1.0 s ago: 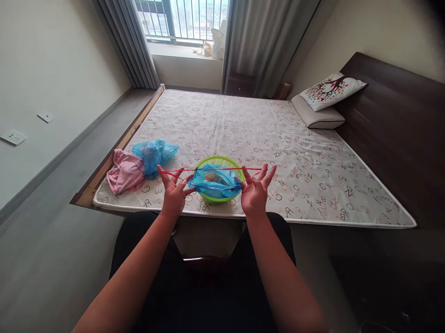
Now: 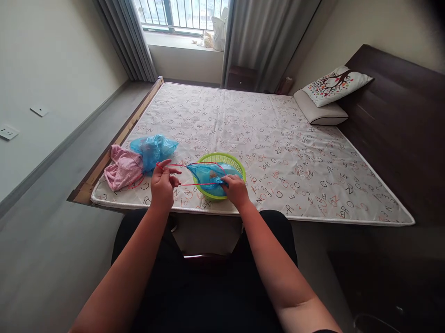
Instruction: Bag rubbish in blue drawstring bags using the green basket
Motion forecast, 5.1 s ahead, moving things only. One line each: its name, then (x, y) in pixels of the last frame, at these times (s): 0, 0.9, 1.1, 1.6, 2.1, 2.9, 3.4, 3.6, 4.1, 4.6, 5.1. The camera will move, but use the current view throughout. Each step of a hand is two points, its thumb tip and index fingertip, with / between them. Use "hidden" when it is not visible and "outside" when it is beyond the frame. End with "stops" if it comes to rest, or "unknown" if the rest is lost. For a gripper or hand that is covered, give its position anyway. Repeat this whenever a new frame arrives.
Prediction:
left hand: (170, 163)/(171, 162) (157, 150)/(161, 144) (183, 144)/(168, 130) (209, 155)/(205, 153) (210, 162)/(210, 159) (215, 158)/(216, 167) (220, 163)/(219, 172) (216, 159)/(218, 166) (208, 157)/(208, 161) (207, 158)/(207, 163) (212, 163)/(213, 165)
right hand: (221, 183)/(220, 180) (272, 155)/(278, 150) (268, 145)/(277, 134) (225, 151)/(227, 147) (218, 156)/(220, 157) (212, 163)/(212, 162) (220, 155)/(220, 155) (224, 155)/(226, 156) (214, 166)/(214, 166) (207, 171)/(206, 173) (210, 171)/(211, 166)

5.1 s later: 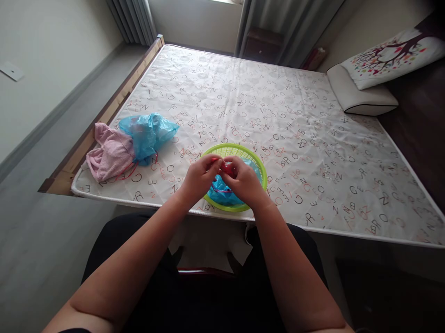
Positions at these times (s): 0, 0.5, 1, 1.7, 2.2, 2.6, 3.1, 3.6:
blue drawstring rubbish bag: (226, 187) (229, 186) (230, 181) (229, 178) (228, 179) (228, 178) (227, 178) (227, 174)
left hand: (223, 161)/(223, 164) (222, 165)/(225, 166) (203, 154)/(201, 159) (186, 151)/(185, 156) (186, 152)/(184, 155) (185, 152)/(183, 154) (181, 149)/(178, 152) (172, 148)/(169, 149)
right hand: (219, 172)/(220, 164) (232, 162)/(231, 158) (270, 146)/(272, 146) (281, 153)/(284, 152) (280, 150)/(284, 150) (277, 154)/(284, 148) (276, 154)/(284, 149) (278, 149)/(282, 148)

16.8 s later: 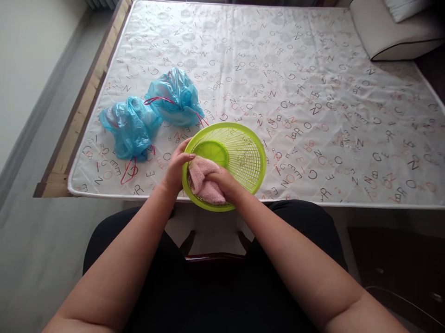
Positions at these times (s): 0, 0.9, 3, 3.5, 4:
green plastic basket: (224, 166) (225, 167) hidden (237, 176) (239, 172)
pink cloth: (206, 179) (206, 179) hidden (216, 185) (216, 174)

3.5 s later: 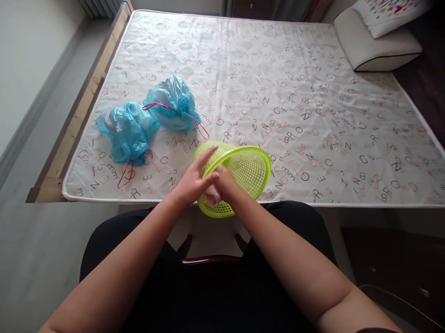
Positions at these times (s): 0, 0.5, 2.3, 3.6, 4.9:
green plastic basket: (233, 179) (235, 174) (221, 171) hidden (228, 173)
pink cloth: (213, 188) (213, 177) (205, 182) (208, 190) (212, 184)
left hand: (216, 170)/(213, 148) (209, 172)/(200, 157) (183, 153)/(183, 147) unknown
right hand: (205, 164)/(203, 162) (205, 168)/(204, 169) (205, 180)/(199, 175) (204, 185)/(200, 181) (207, 177)/(207, 176)

